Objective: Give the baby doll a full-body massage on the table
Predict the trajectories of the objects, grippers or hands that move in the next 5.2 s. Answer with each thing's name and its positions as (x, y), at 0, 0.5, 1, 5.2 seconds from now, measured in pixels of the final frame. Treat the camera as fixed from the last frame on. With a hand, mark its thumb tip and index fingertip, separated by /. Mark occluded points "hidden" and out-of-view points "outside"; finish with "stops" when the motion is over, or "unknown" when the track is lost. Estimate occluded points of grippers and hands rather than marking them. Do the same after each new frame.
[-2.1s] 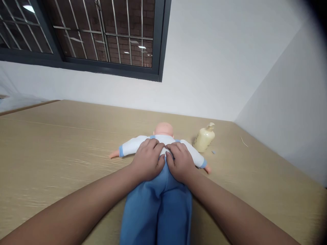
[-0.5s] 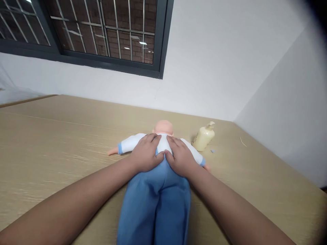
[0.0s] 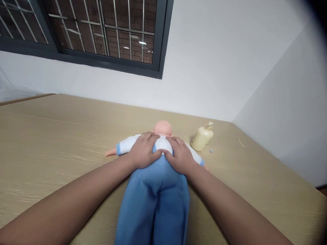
baby doll in blue and white outfit: (160, 167) (160, 165) (159, 162) (205, 213)
left hand: (162, 149)/(161, 138) (163, 149)/(162, 139) (156, 144)/(141, 155) (184, 230)/(199, 181)
right hand: (165, 149)/(167, 138) (164, 150)/(166, 140) (165, 151)/(175, 137) (156, 172)/(146, 188)

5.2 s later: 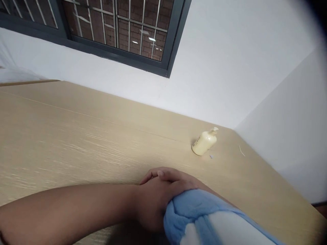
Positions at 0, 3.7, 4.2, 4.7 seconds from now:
right hand: (159, 173)/(147, 187) (158, 175)/(155, 180) (158, 175)/(162, 181) (157, 176)/(161, 182)

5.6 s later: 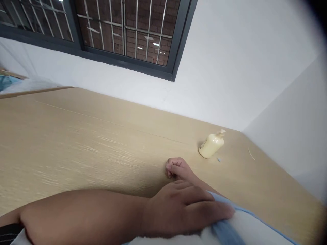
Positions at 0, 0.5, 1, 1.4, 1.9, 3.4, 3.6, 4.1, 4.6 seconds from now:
baby doll in blue and white outfit: (225, 226) (188, 179) (171, 160) (169, 156) (169, 157) (168, 174) stops
left hand: (213, 224)/(229, 213) (182, 164)/(181, 156) (171, 145)/(170, 139) (165, 140)/(157, 148) (162, 141)/(160, 140) (175, 133)/(171, 130) (172, 134)/(170, 128) (174, 131)/(172, 129) (169, 130)/(170, 127)

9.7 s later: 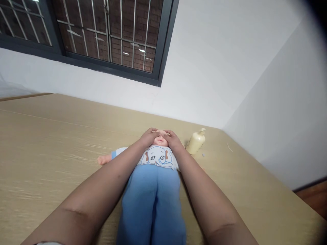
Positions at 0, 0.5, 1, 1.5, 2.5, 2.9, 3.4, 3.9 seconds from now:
left hand: (162, 134)/(159, 132) (161, 146)/(163, 134) (159, 141)/(158, 131) (161, 139)/(158, 129) (161, 142)/(157, 129) stops
right hand: (162, 134)/(163, 132) (162, 144)/(164, 130) (163, 142)/(164, 129) (162, 140)/(165, 129) (161, 143)/(165, 129) stops

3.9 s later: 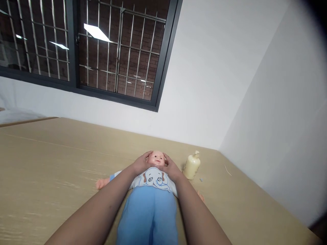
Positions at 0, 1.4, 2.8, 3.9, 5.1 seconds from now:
left hand: (158, 166)/(155, 152) (156, 164)/(154, 152) (156, 166)/(153, 153) (155, 166)/(153, 153) (149, 170)/(147, 159)
right hand: (157, 167)/(162, 153) (160, 164)/(162, 153) (158, 166)/(162, 153) (157, 167)/(162, 153) (153, 173)/(159, 158)

